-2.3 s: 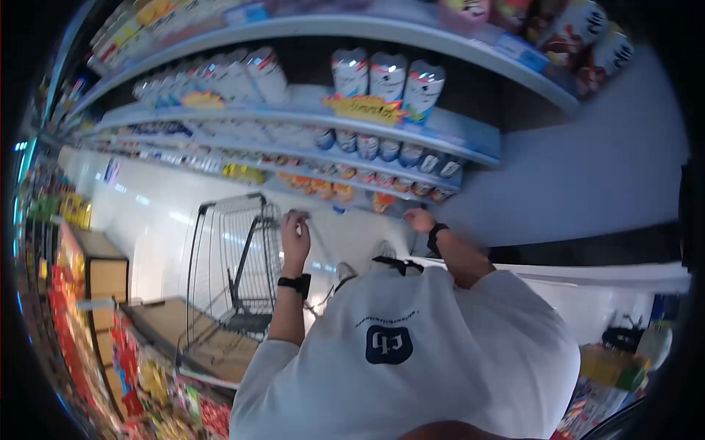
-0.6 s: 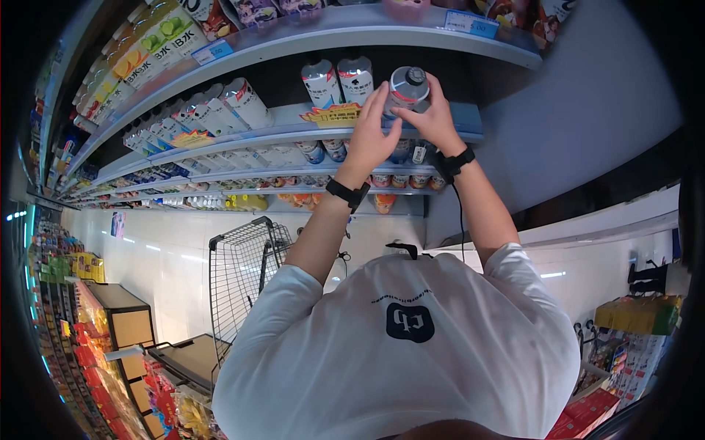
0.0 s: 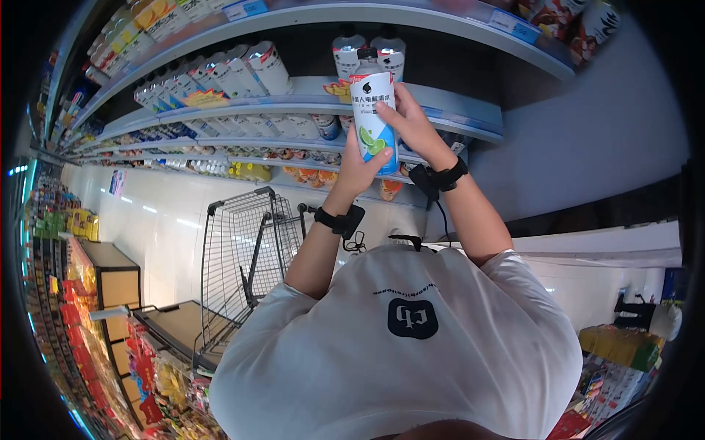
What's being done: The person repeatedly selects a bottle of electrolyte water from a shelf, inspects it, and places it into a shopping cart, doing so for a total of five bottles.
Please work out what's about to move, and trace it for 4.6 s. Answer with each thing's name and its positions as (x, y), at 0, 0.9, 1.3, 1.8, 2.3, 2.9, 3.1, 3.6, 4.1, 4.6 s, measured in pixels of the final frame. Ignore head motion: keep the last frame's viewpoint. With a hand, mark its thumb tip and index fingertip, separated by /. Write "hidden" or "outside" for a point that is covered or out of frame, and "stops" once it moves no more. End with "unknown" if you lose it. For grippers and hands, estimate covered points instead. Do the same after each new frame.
electrolyte water bottle with blue and white lime label: (374, 115) (317, 142) (307, 150) (295, 155) (250, 228) (217, 308) (214, 312) (229, 301) (242, 302) (240, 305)
left hand: (391, 148)/(371, 115) (335, 170)/(318, 149) (322, 182)/(330, 158) (328, 189)/(316, 170) (294, 247)/(275, 237) (241, 318)/(222, 312) (237, 322)/(219, 318) (247, 301)/(234, 304) (243, 300)/(246, 308) (240, 298)/(243, 307)
right hand: (374, 106)/(376, 86) (298, 131)/(303, 108) (301, 142)/(284, 141) (287, 158)/(275, 149) (236, 254)/(230, 221) (213, 334)/(197, 316) (195, 327)/(184, 313) (209, 321)/(204, 314) (231, 309)/(226, 307) (235, 311)/(230, 310)

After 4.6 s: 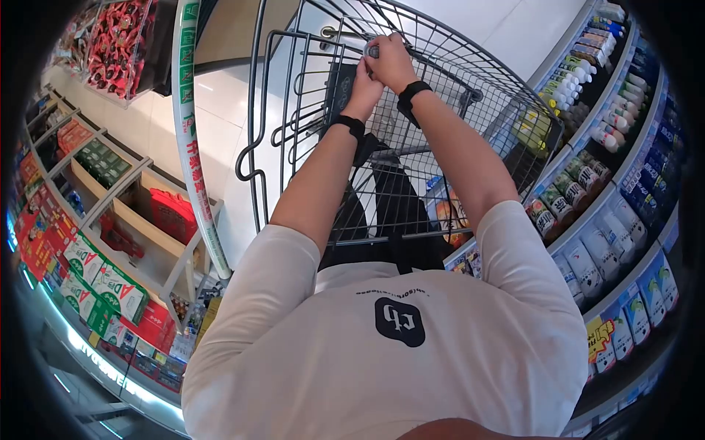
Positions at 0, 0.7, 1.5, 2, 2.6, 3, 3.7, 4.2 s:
electrolyte water bottle with blue and white lime label: (373, 53) (398, 56) stops
metal wire shopping cart: (388, 121) (388, 121) (400, 149) (434, 168) (429, 222) (453, 203) (477, 214) (478, 285)
left hand: (390, 76)/(368, 57) (381, 76)/(372, 64) (366, 228)/(375, 216) (358, 215)/(366, 195) (379, 245)/(363, 223) (389, 227)/(368, 204) (416, 219)/(409, 206) (430, 274)/(454, 265)
right hand: (368, 56)/(374, 44) (420, 107)/(422, 90) (406, 265)/(411, 258) (369, 295)/(369, 293) (369, 304)/(366, 304) (365, 293)/(366, 292) (351, 288)/(351, 286) (381, 328)/(382, 324)

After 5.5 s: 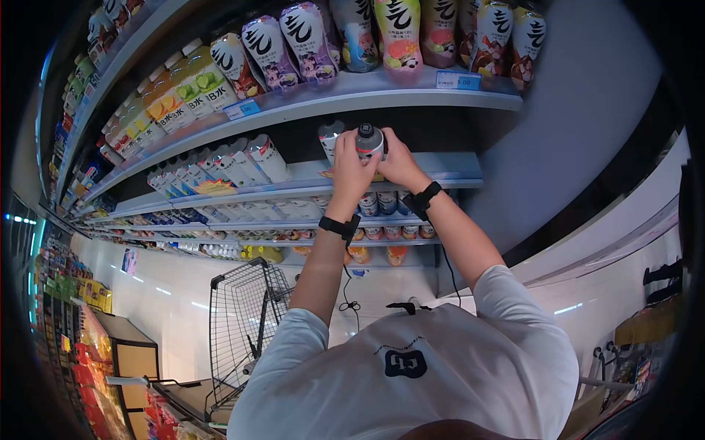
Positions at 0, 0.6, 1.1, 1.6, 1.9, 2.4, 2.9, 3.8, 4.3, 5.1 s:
electrolyte water bottle with blue and white lime label: (369, 146) (384, 162) (349, 182) (346, 178) (345, 186) (337, 184) (294, 230) (208, 353) (207, 379) (235, 366)
left hand: (377, 156)/(360, 131) (390, 199)/(365, 160) (326, 196)/(349, 186) (337, 194)/(334, 177) (351, 211)/(335, 180) (332, 205)/(313, 179) (282, 249)/(289, 229) (232, 351)/(207, 341) (227, 372)/(212, 373) (249, 355)/(251, 367)
right hand: (369, 159)/(375, 136) (379, 176)/(389, 129) (368, 181)/(347, 182) (358, 183)/(347, 174) (359, 185)/(344, 179) (347, 184)/(338, 169) (293, 229)/(286, 211) (205, 358)/(191, 337) (200, 378)/(193, 374) (232, 367)/(226, 368)

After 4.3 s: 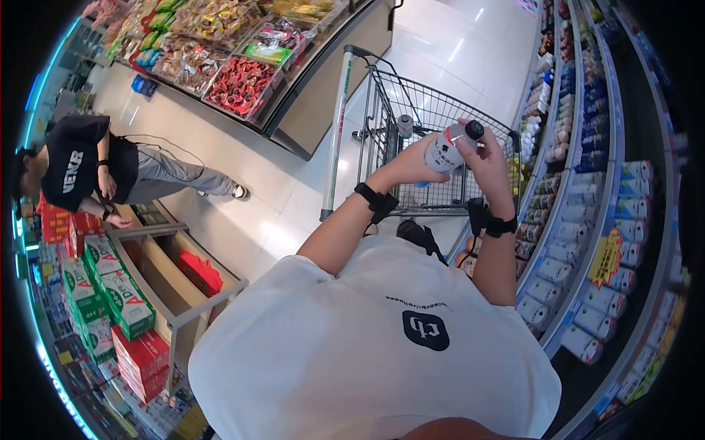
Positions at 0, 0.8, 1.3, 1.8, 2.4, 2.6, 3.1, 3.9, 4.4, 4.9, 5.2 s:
electrolyte water bottle with blue and white lime label: (451, 148) (423, 146) (410, 143) (403, 143) (409, 103) stops
metal wire shopping cart: (419, 143) (419, 143) (419, 143) (419, 143) (419, 143) (419, 143) (416, 161) (415, 123) (418, 113) (425, 112) (426, 115)
left hand: (447, 182)/(449, 144) (430, 150)/(413, 139) (416, 144)/(409, 140) (414, 148)/(408, 143) (427, 141)/(421, 137) (383, 139)/(380, 130) (335, 187)/(326, 174) (337, 110)/(331, 101) (342, 95)/(336, 84) (356, 100)/(359, 89) (406, 155)/(416, 147)
right hand: (458, 143)/(461, 122) (428, 132)/(428, 122) (412, 137)/(412, 128) (407, 137)/(407, 129) (441, 167)/(440, 167) (452, 182)/(451, 183) (462, 198)/(459, 197) (460, 155)/(458, 157) (466, 144)/(463, 143) (441, 287)/(440, 292) (425, 300)/(418, 302)

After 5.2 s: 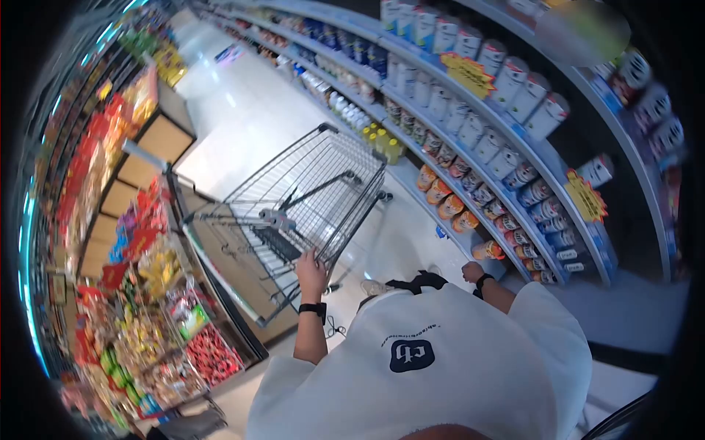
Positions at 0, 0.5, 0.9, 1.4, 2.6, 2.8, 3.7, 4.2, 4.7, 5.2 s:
electrolyte water bottle with pale white label: (546, 117) (546, 117) (546, 117) (546, 117) (550, 113) (552, 119) (527, 139) (522, 153) (507, 173) (503, 166)
metal wire shopping cart: (295, 214) (300, 196) stops
left hand: (318, 261)/(314, 250) (367, 307)/(365, 309) (379, 292)/(378, 297) (401, 226)/(399, 226) (549, 122)/(547, 98) (545, 128)/(545, 103) (524, 164)/(517, 136) (515, 181)/(513, 149) (481, 188)/(499, 177) (492, 185)/(503, 182)
right hand: (464, 270)/(464, 276) (484, 297)/(481, 302) (478, 341)/(480, 341) (485, 291)/(482, 294) (544, 110)/(562, 108) (548, 116)/(567, 112) (535, 135)/(526, 130) (547, 148)/(525, 135) (532, 159)/(517, 144) (525, 148)/(512, 139)

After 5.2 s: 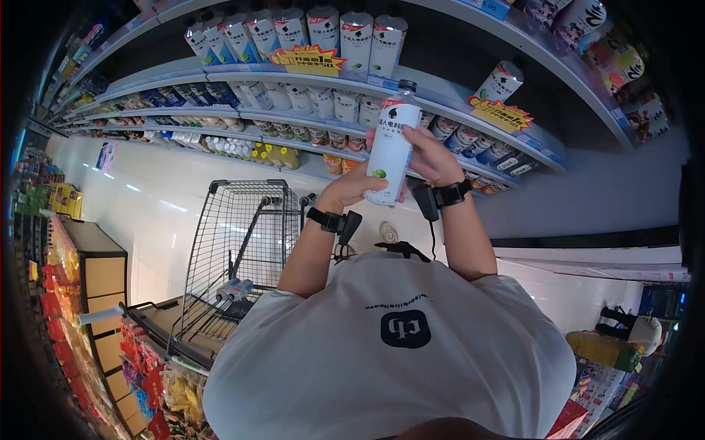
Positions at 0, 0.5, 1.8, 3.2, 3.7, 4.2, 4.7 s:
electrolyte water bottle with pale white label: (392, 147) (380, 132) (247, 260) (240, 299) stops
left hand: (389, 183)/(401, 164) (396, 168)/(390, 143) (272, 269)/(249, 259) (248, 294)/(245, 296) (250, 289)/(250, 295) (247, 293)/(249, 296) (252, 297)/(255, 296)
right hand: (405, 126)/(386, 117) (384, 120)/(376, 103) (232, 278)/(216, 247) (247, 296)/(232, 296) (252, 290)/(241, 293) (253, 292)/(243, 291) (263, 279)/(260, 274)

